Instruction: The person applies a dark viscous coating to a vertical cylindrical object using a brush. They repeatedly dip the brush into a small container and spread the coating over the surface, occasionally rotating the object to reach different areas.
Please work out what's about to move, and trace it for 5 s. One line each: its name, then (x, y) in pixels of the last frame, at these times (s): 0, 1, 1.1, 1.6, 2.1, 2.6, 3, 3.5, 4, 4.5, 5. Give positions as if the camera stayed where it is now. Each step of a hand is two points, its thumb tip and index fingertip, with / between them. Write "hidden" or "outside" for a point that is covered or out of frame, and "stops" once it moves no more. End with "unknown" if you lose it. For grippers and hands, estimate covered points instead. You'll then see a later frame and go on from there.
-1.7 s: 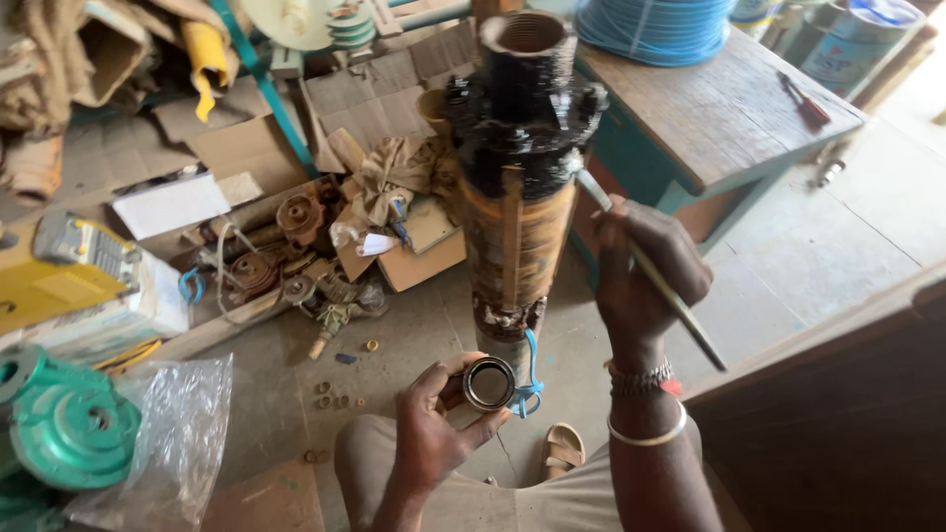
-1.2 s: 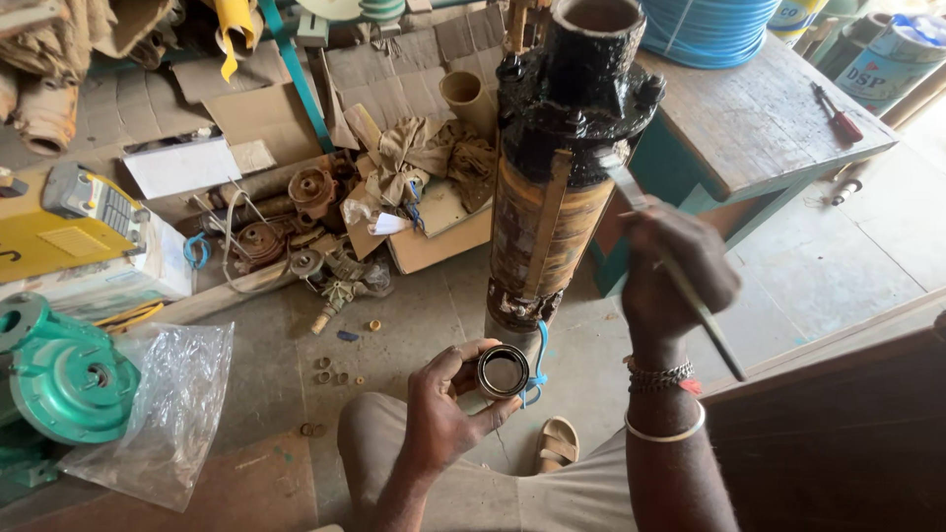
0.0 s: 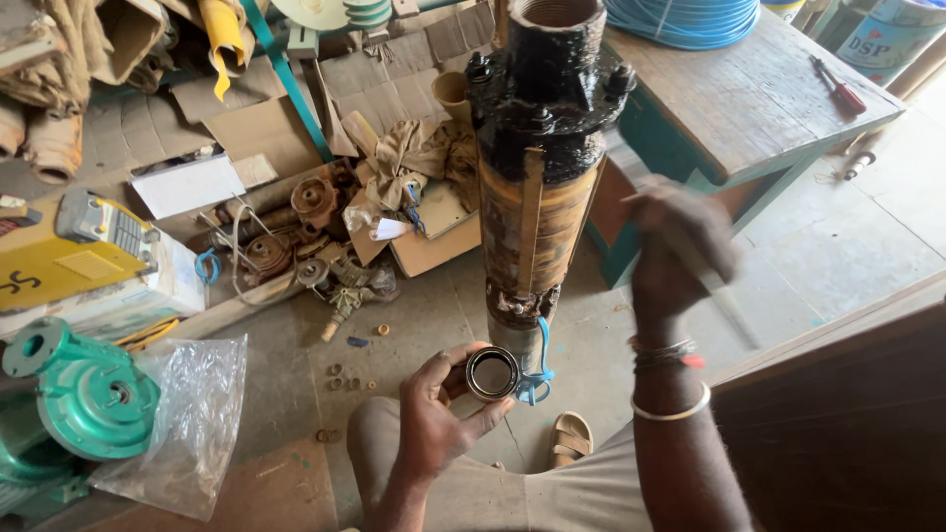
long thin paintbrush: (681, 244) (675, 252) (663, 271) (608, 384) (615, 381) (649, 370) (645, 370) (635, 371) stops
small open paint tin: (491, 374) (503, 372) (506, 371) (526, 362) (563, 363) (600, 355) stops
left hand: (508, 401)/(486, 348) (522, 399)/(502, 345) (525, 398)/(504, 345) (547, 383)/(521, 336) (589, 384)/(547, 327) (582, 214)/(487, 141) (576, 205)/(499, 129) (561, 205)/(491, 120) (528, 212)/(500, 118) (499, 203)/(488, 114) (580, 231)/(471, 150)
right hand: (642, 202)/(640, 199) (649, 217)/(646, 207) (649, 248)/(643, 230) (543, 399)/(595, 384) (582, 380)/(612, 368) (575, 368)/(636, 368) (574, 367)/(632, 366) stops

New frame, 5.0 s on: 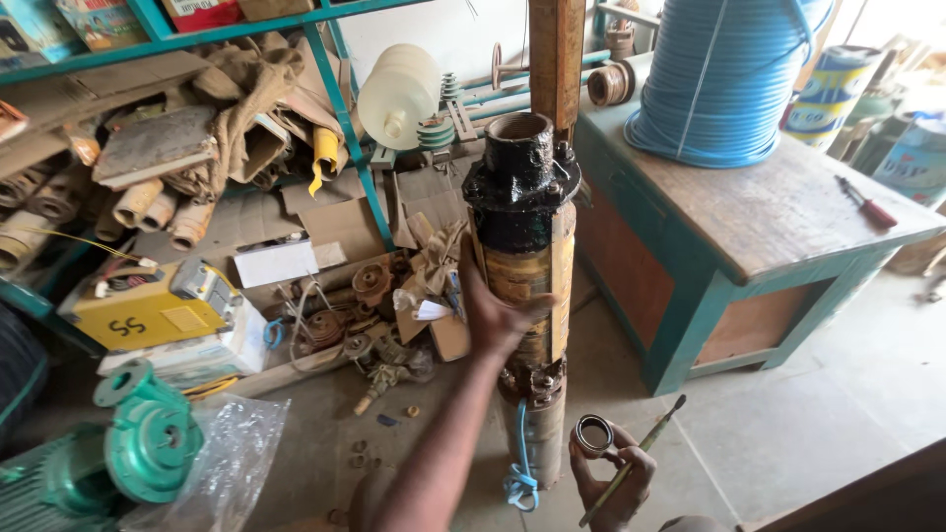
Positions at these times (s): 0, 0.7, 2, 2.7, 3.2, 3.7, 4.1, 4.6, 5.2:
long thin paintbrush: (633, 460) (637, 462) (627, 453) (631, 463) (634, 462) (626, 454) (628, 458) (619, 466) (561, 475)
small open paint tin: (593, 434) (597, 438) (589, 429) (594, 437) (595, 437) (588, 432) (591, 433) (584, 438) (522, 464)
left hand: (554, 292)/(473, 226) (568, 244)/(469, 233) (543, 262)/(486, 207) (526, 270)/(489, 202) (511, 273)/(487, 198) (504, 276)/(477, 199) (503, 274)/(476, 199) (498, 375)/(450, 334) (526, 510)/(498, 450)
right hand: (569, 441)/(624, 445) (569, 440)/(624, 442) (570, 434)/(617, 434) (571, 444)/(622, 444) (574, 442)/(624, 445) (568, 438)/(618, 438) (570, 438)/(620, 437) (565, 447)/(611, 445) (511, 482)/(546, 458)

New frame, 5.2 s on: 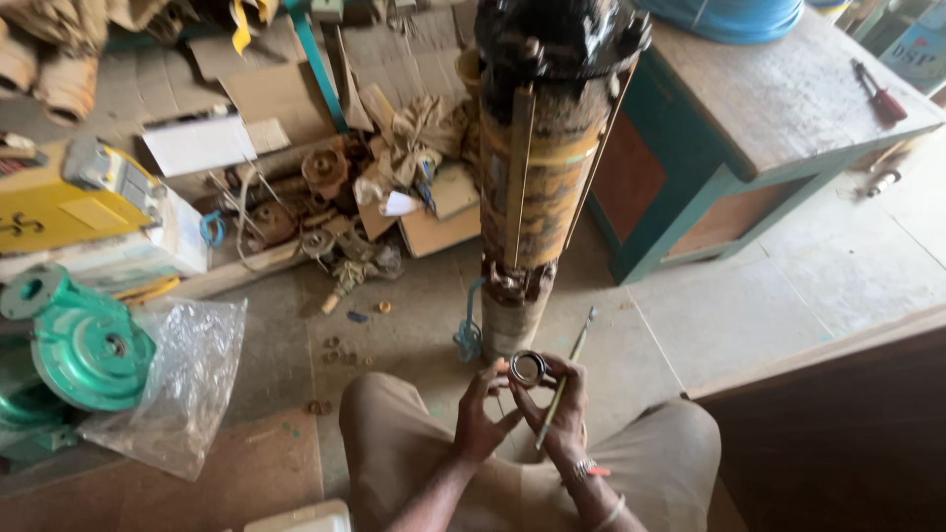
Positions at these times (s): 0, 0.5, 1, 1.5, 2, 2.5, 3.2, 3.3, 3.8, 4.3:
long thin paintbrush: (566, 377) (549, 383) (571, 377) (635, 388) (628, 356) (633, 337) (632, 356) (635, 347) (639, 336) (649, 304)
small open paint tin: (526, 368) (513, 380) (498, 376) (519, 366) (524, 348) (525, 342) (518, 334) (519, 333) (519, 327) (519, 312)
left hand: (529, 409)/(502, 357) (529, 402)/(502, 354) (518, 386)/(492, 352) (535, 383)/(512, 341) (539, 366)/(520, 317) (538, 361)/(524, 312) (531, 355)/(520, 304) (533, 355)/(522, 304) (533, 348)/(522, 296) (534, 332)/(522, 281)
right hand: (514, 385)/(551, 362) (501, 393)/(537, 372) (547, 383)/(559, 356) (592, 372)/(591, 359) (582, 352)/(577, 344) (592, 338)/(583, 333) (596, 357)/(572, 353) (601, 354)/(575, 348) (606, 344)/(584, 335) (617, 310)/(608, 301)

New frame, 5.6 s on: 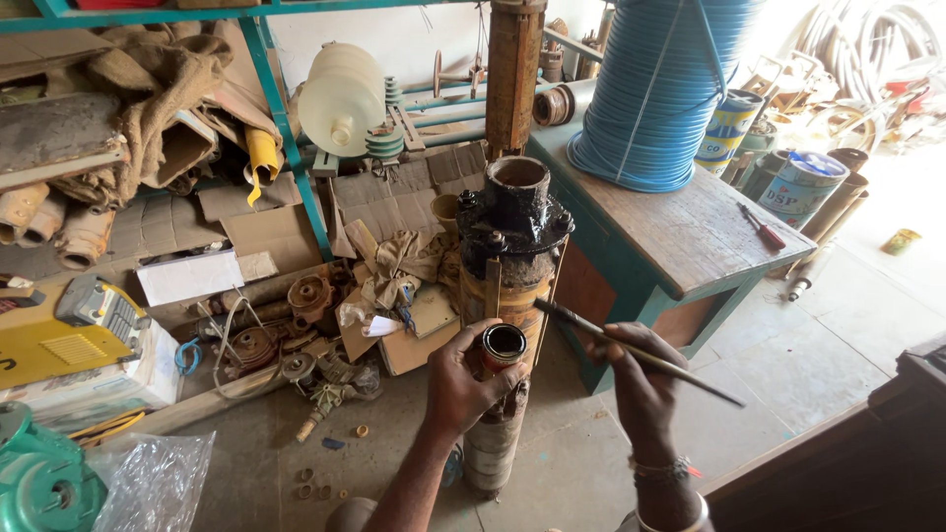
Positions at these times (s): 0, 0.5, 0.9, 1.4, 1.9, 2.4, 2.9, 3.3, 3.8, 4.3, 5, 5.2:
long thin paintbrush: (639, 353) (613, 328) (607, 330) (622, 330) (636, 317) (614, 328) (577, 328) (605, 339) (604, 350) (630, 355) (602, 349) (608, 346)
small open paint tin: (503, 347) (499, 351) (499, 358) (487, 360) (484, 367) (481, 368) (484, 373) (485, 371) (487, 372) (493, 373) stops
left hand: (523, 366)/(502, 323) (521, 373)/(499, 328) (519, 377)/(499, 333) (507, 378)/(487, 335) (502, 385)/(482, 341) (500, 386)/(480, 342) (504, 392)/(484, 347) (505, 391)/(484, 347) (507, 392)/(486, 346) (512, 394)/(492, 347) stops
right hand: (611, 345)/(605, 329) (566, 308)/(564, 293) (568, 308)/(563, 294) (575, 310)/(576, 296) (594, 296)/(595, 283) (583, 297)/(582, 285) (564, 293)/(563, 281) (572, 310)/(574, 294) (573, 321)/(576, 308) (580, 353)/(578, 341) (557, 351)/(557, 351) (561, 351)/(562, 350)

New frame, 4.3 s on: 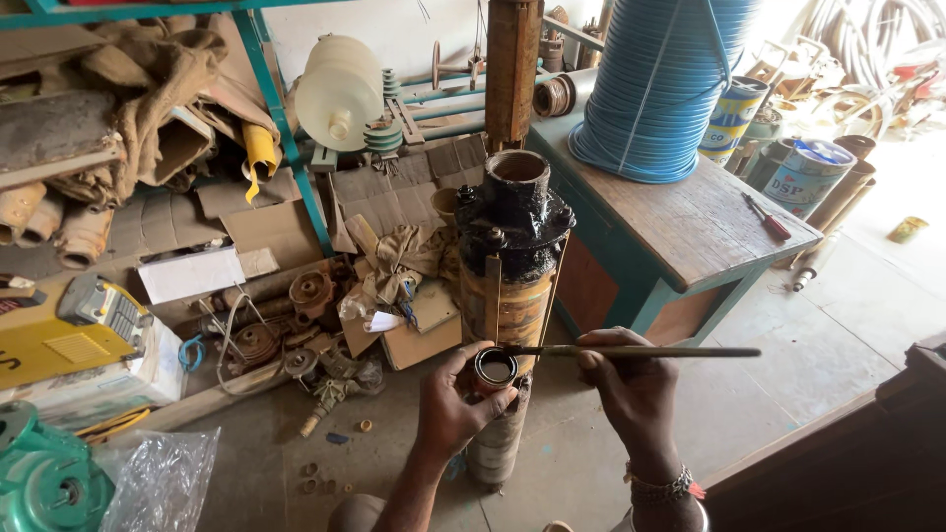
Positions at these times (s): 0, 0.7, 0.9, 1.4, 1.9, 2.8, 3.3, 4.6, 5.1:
long thin paintbrush: (633, 352) (604, 346) (610, 343) (634, 341) (607, 332) (598, 340) (606, 349) (574, 366) (595, 361)
right hand: (581, 350)/(580, 338) (558, 349)/(558, 348) (563, 348)/(563, 347) (591, 345)/(585, 340) (566, 297)/(572, 287) (558, 307)/(560, 296) (554, 315)/(556, 305) (547, 326)/(543, 316) (555, 326)/(555, 313)

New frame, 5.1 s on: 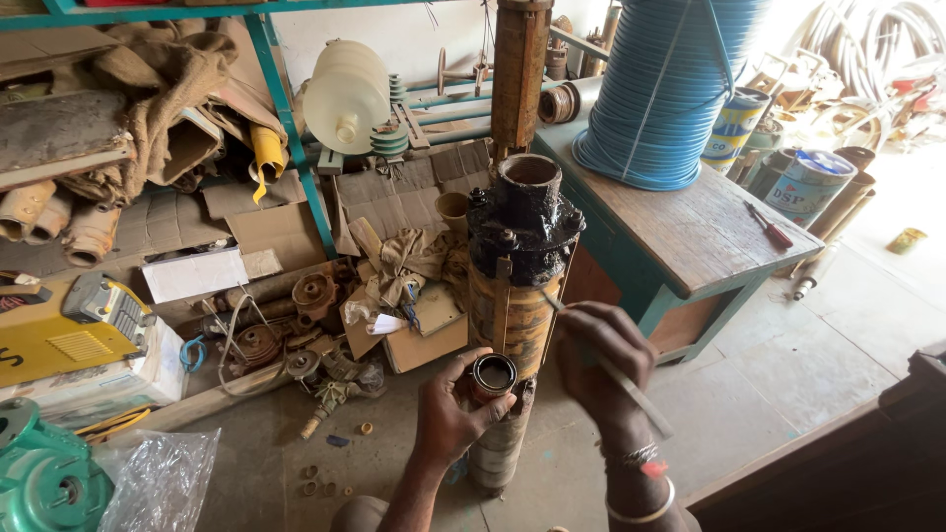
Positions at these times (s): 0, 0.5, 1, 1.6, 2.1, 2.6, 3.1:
long thin paintbrush: (605, 362) (610, 360) (613, 357) (606, 350) (627, 345) (647, 338) (655, 339)
right hand: (565, 327)/(565, 314) (563, 326)/(564, 314) (565, 322)/(567, 310) (570, 322)/(573, 309) (575, 313)/(580, 303) (597, 306)/(603, 300) (602, 307)/(608, 303)

